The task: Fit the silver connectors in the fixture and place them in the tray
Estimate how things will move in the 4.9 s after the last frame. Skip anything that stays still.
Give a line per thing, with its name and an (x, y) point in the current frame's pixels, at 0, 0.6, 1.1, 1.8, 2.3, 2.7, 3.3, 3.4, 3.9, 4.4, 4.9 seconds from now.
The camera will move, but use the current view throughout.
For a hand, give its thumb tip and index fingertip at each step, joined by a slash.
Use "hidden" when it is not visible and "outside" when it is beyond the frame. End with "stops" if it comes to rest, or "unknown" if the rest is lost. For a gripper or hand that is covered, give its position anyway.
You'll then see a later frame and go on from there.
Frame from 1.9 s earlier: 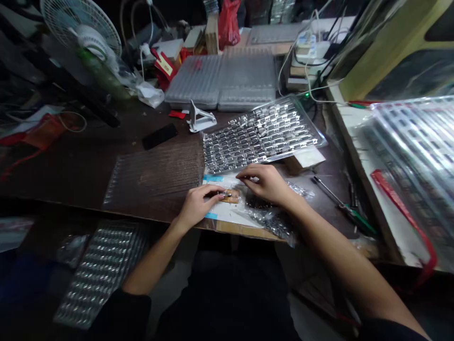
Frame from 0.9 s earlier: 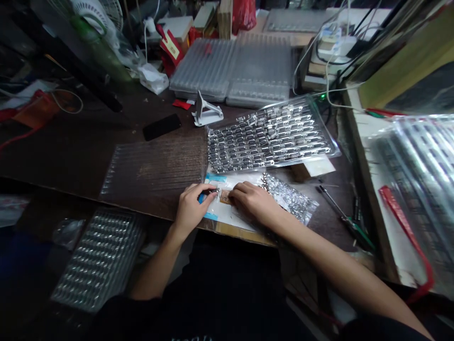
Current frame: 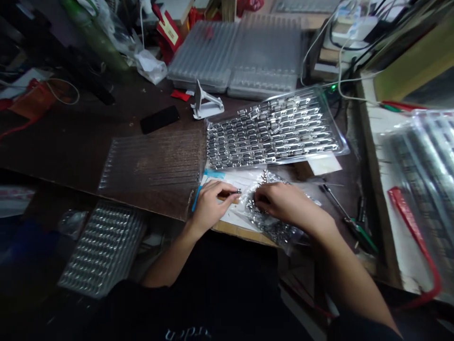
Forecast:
silver metal connector: (235, 192) (235, 191) (185, 176) hidden hidden (167, 181) stops
silver metal connector: hidden hidden hidden hidden (213, 164) (225, 193) (226, 194) (218, 188) (215, 189) (235, 193) (233, 193)
left hand: (238, 193)/(237, 193) (238, 193)/(236, 195) (185, 176)/(188, 174) (178, 176)/(183, 175) (214, 167)/(215, 168) (224, 192)/(228, 190) (225, 194)/(230, 192) (218, 188)/(223, 187) (218, 190)/(220, 187) (238, 194)/(238, 193) (232, 191)/(233, 192)
right hand: (261, 202)/(260, 205) (252, 199)/(251, 204) (233, 196)/(225, 197) (261, 202)/(259, 202) (260, 204)/(252, 201) (257, 199)/(251, 201) (241, 191)/(233, 190) (237, 193)/(230, 192) (234, 198)/(228, 196) (255, 204)/(254, 207) (250, 185)/(245, 187)

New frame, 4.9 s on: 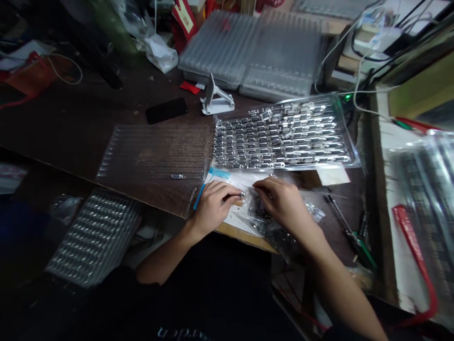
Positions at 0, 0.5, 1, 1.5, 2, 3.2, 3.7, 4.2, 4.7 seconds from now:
silver metal connector: (238, 194) (195, 177) (188, 178) (180, 179) stops
silver metal connector: hidden hidden hidden (234, 165) (229, 196) (218, 194) (239, 196) (240, 195) (199, 174)
left hand: (237, 193)/(238, 193) (192, 176)/(194, 177) (199, 173)/(203, 171) (232, 170)/(234, 170) (230, 196)/(233, 194) (219, 195)/(222, 191) (240, 195)/(243, 194) (241, 195)/(242, 195) (198, 173)/(202, 172)
right hand: (256, 188)/(249, 189) (238, 200)/(226, 198) (267, 209)/(263, 213) (263, 199)/(256, 200) (252, 188)/(246, 189) (234, 198)/(229, 198) (255, 204)/(255, 204) (259, 191)/(253, 192) (238, 198)/(231, 198)

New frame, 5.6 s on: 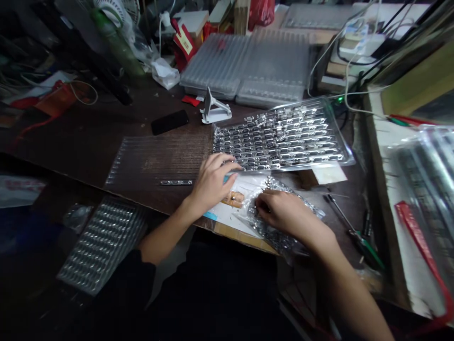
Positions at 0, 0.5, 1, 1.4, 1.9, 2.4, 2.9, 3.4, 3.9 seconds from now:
silver metal connector: hidden (243, 168) (229, 196) (229, 197) (219, 193) (239, 198) (238, 197) (236, 196) (197, 184)
left hand: (234, 172)/(239, 169) (241, 172)/(243, 172) (229, 198)/(230, 197) (229, 197)/(231, 197) (219, 194)/(220, 191) (240, 198)/(241, 198) (238, 198)/(238, 198) (234, 196)/(234, 197) (193, 182)/(196, 183)
right hand: (262, 206)/(261, 210) (259, 191)/(254, 197) (252, 187)/(245, 188) (244, 195)/(236, 195) (242, 198)/(235, 195) (261, 194)/(260, 197) (260, 189)/(252, 190) (254, 192)/(247, 192) (238, 203)/(229, 202)

